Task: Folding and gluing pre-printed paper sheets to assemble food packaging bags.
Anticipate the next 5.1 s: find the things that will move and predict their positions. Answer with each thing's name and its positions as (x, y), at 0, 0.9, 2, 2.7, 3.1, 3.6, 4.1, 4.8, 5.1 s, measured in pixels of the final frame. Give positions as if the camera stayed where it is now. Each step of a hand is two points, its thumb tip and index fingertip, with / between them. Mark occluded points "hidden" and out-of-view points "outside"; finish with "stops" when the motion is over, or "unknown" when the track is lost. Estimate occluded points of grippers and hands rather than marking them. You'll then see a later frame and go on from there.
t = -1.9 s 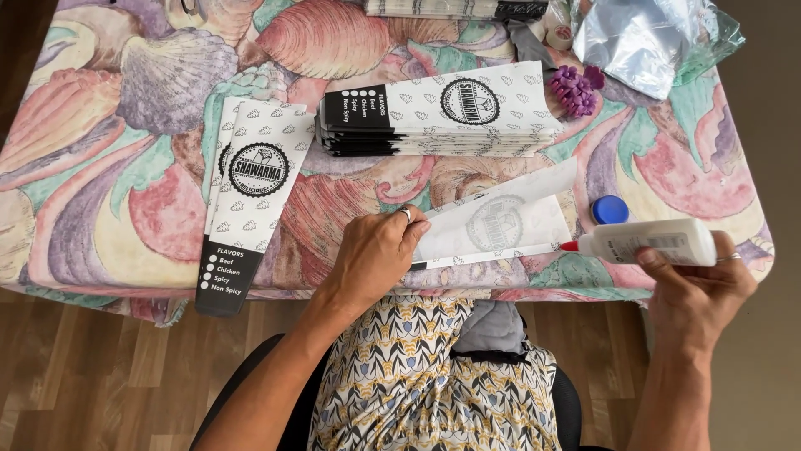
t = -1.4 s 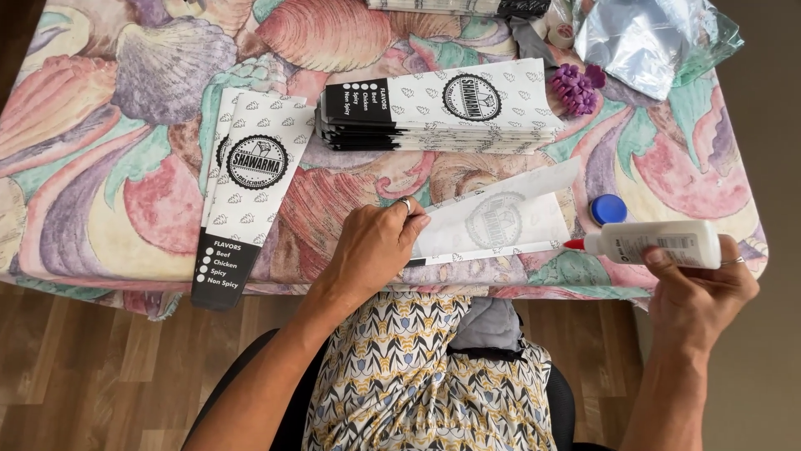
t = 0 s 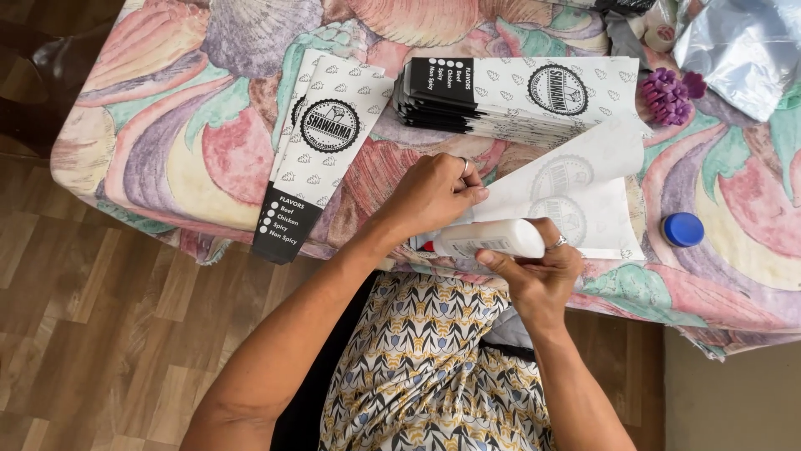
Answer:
white glue bottle with red nozzle: (486, 241) (752, 233) (767, 254) stops
printed shawarma paper bag: (538, 207) (535, 219) (532, 217) (531, 218) (530, 222) (526, 224) (534, 218) (534, 234) (443, 153)
printed shawarma paper bag: (523, 86) (523, 86) (523, 86) (523, 86) (523, 86) (523, 86) (523, 86) (523, 86) (554, 85)
left hand: (480, 193)/(478, 200) (477, 253)/(482, 255) (453, 255)/(440, 270) (451, 264)/(463, 254) (460, 261)/(466, 259) (521, 244)/(516, 187) (495, 244)/(444, 185) (504, 284)/(519, 237) (365, 185)/(356, 186)
right hand: (485, 257)/(509, 236) (695, 226)/(702, 227) (603, 262)/(592, 246) (599, 258)/(599, 251) (532, 241)/(539, 186) (542, 256)/(543, 182) (553, 259)/(621, 162) (630, 211)/(649, 158) (574, 133)/(582, 86)

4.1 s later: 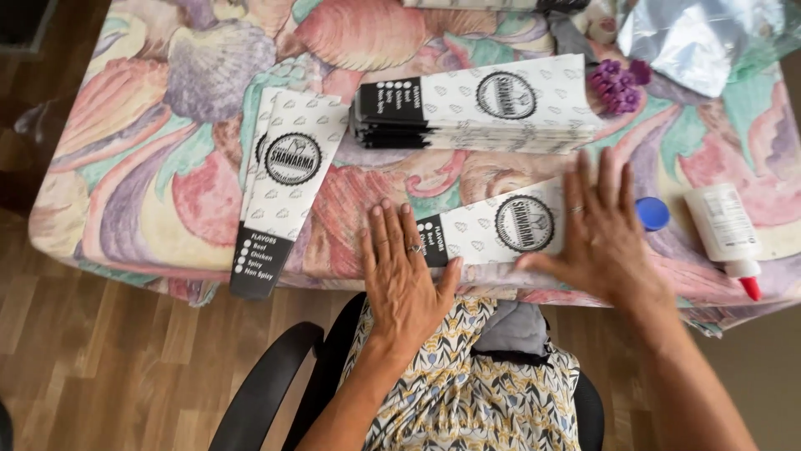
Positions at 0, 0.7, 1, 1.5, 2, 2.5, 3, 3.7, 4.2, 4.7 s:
white glue bottle with red nozzle: (725, 232) (725, 232) (725, 232) (725, 232) (741, 239) (643, 250) (659, 254) (579, 249) (483, 245) (574, 232)
printed shawarma paper bag: (494, 225) (497, 241) (388, 178) (280, 184) stops
printed shawarma paper bag: (476, 95) (476, 95) (495, 96) (493, 226) (495, 221) (503, 224) (506, 224) (505, 219) (498, 214) (496, 220)
left hand: (459, 256)/(401, 205) (475, 293)/(477, 247) (313, 220)/(305, 221) (318, 201)/(333, 195) (428, 250)/(433, 248) (427, 219)/(428, 217) (430, 218)/(430, 215) (429, 212)/(426, 213) (430, 216)/(424, 224) (428, 227)/(428, 228)
right hand: (515, 264)/(568, 162) (579, 209)/(585, 158) (520, 139)/(520, 95) (537, 274)/(535, 234) (727, 243)/(757, 229) (628, 270)/(672, 252) (640, 270)/(687, 266) (569, 268)/(599, 247) (466, 265)/(496, 240) (580, 246)/(585, 235)

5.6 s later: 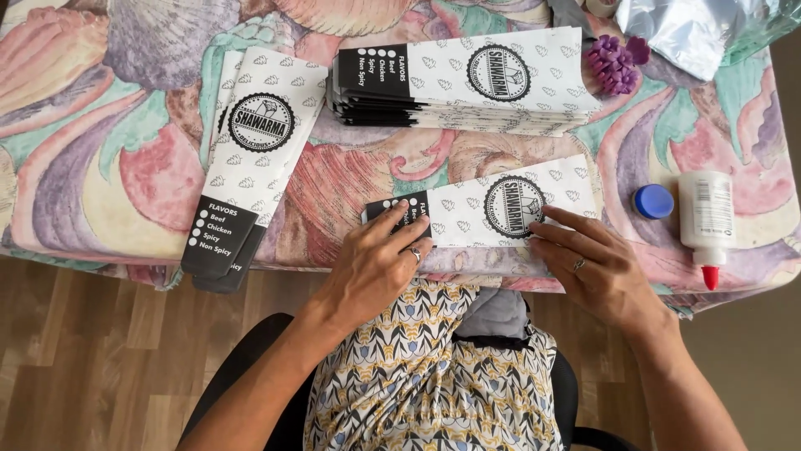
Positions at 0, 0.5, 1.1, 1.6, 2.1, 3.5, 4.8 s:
printed shawarma paper bag: (486, 209) (484, 210) (482, 209) (479, 211) (475, 211) (476, 213) (239, 162)
printed shawarma paper bag: (466, 73) (466, 73) (466, 73) (466, 73) (466, 73) (466, 73) (476, 218)
left hand: (406, 252)/(421, 251) (424, 247)/(405, 273) (417, 255)/(416, 258) (421, 246)/(418, 248) (463, 228)/(418, 182) (444, 246)/(409, 198) (417, 263)/(427, 252)
right hand: (541, 257)/(534, 245) (539, 252)/(536, 239) (537, 247)/(538, 240) (491, 235)/(493, 175) (492, 243)/(483, 173) (581, 275)/(622, 196) (699, 217)/(761, 195)

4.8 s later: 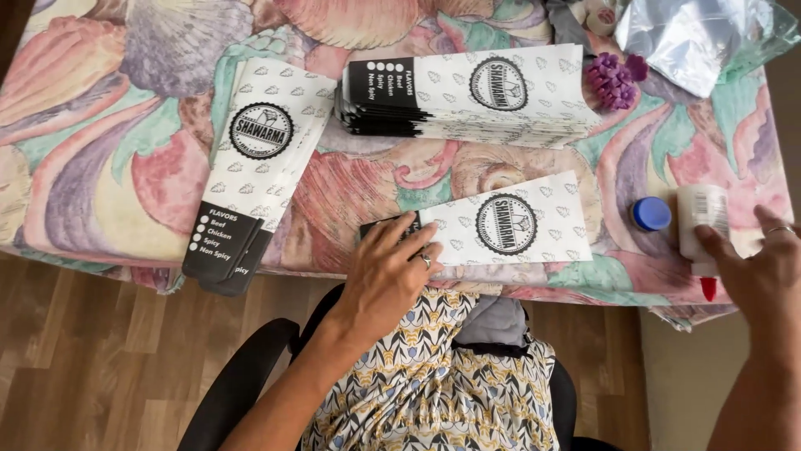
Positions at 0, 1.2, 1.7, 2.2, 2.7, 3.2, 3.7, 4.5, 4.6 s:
white glue bottle with red nozzle: (705, 232) (663, 263) (650, 264) (497, 245) (428, 246) (712, 228) (661, 256) (447, 235) (497, 233)
printed shawarma paper bag: (482, 227) (497, 214) (500, 209) (497, 196) (500, 199) (494, 220) (497, 224) (498, 196) (498, 204)
left hand: (423, 270)/(434, 259) (435, 204)/(424, 214) (432, 196)/(426, 205) (427, 192)/(417, 208) (427, 193)/(418, 209) (436, 235)/(433, 228) (435, 213)/(431, 215) (427, 198)/(425, 207) (433, 213)/(429, 213)
right hand: (702, 230)/(763, 209) (672, 278)/(697, 275) (658, 277)/(687, 275) (506, 261)/(529, 237) (431, 261)/(451, 235) (738, 220)/(757, 222) (666, 269)/(704, 254) (450, 247)/(472, 215) (525, 234)/(537, 215)

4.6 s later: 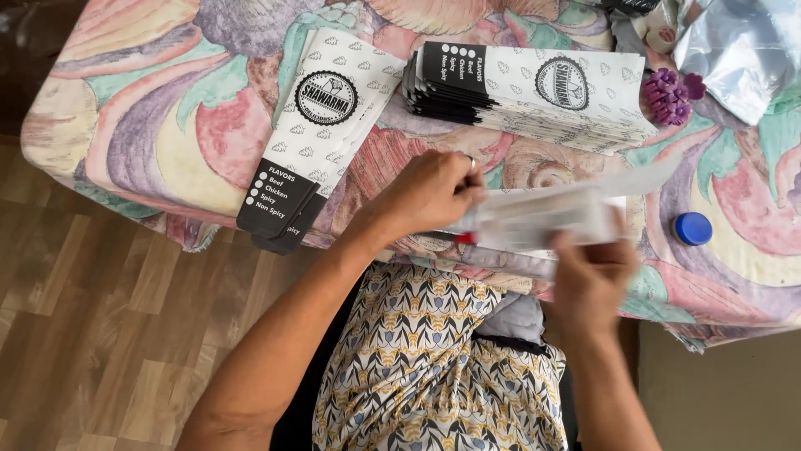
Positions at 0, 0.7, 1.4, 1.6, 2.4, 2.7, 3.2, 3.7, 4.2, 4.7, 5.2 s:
white glue bottle with red nozzle: (541, 225) (739, 266) (739, 266) (739, 266) (739, 266) (739, 266) (739, 266) (739, 266) (738, 259) (751, 269) (774, 164)
printed shawarma paper bag: (538, 200) (535, 225) (532, 222) (533, 221) (528, 220) (527, 222) (536, 220) (525, 236) (535, 239) (525, 204) (313, 103)
left hand: (483, 198)/(476, 198) (474, 248)/(477, 244) (453, 251)/(450, 249) (454, 248)/(451, 247) (499, 229)/(468, 230) (535, 237)/(501, 183) (501, 245)/(430, 177) (501, 254)/(426, 185) (519, 279)/(490, 220) (479, 206)/(452, 243) (285, 100)/(267, 87)
right hand: (569, 230)/(584, 212) (601, 278)/(601, 264) (601, 270)/(602, 262) (602, 265)/(603, 259) (547, 257)/(567, 185) (546, 260)/(566, 187) (485, 313)/(513, 191) (514, 348)/(553, 248) (716, 248)/(774, 240) (717, 272)/(750, 267) (735, 197)/(794, 153)

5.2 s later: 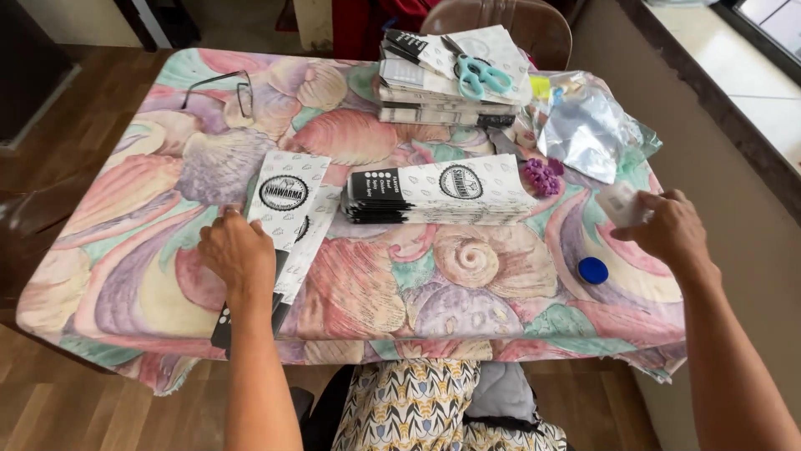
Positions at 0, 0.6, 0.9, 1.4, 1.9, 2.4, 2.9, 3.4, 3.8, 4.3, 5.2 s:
white glue bottle with red nozzle: (622, 207) (615, 206) (611, 205) (605, 204) (605, 204) (645, 218) (601, 276) (598, 285) (587, 285) (542, 285) (431, 261)
blue bottle cap: (592, 269) (588, 206) (570, 176) stops
printed shawarma paper bag: (436, 183) (436, 183) (442, 176) (465, 268) (465, 263) (465, 260) (467, 259) (466, 260) (466, 258) (464, 251) (460, 238)
left hand: (252, 227)/(238, 220) (356, 195)/(348, 182) (421, 204)/(430, 186) (443, 307)/(445, 295) (405, 301)/(426, 289) (430, 298)/(423, 285) (419, 270)/(420, 274) (418, 264)/(418, 263) (417, 259)/(414, 258) (417, 251)/(413, 253) (418, 246)/(413, 255)
right hand: (612, 235)/(638, 196) (578, 219)/(581, 194) (565, 182)/(584, 150) (531, 275)/(525, 266) (559, 279)/(560, 258) (635, 245)/(648, 230) (598, 308)/(623, 283) (595, 303)/(622, 304) (589, 308)/(614, 312) (543, 309)/(565, 306) (422, 290)/(442, 264)

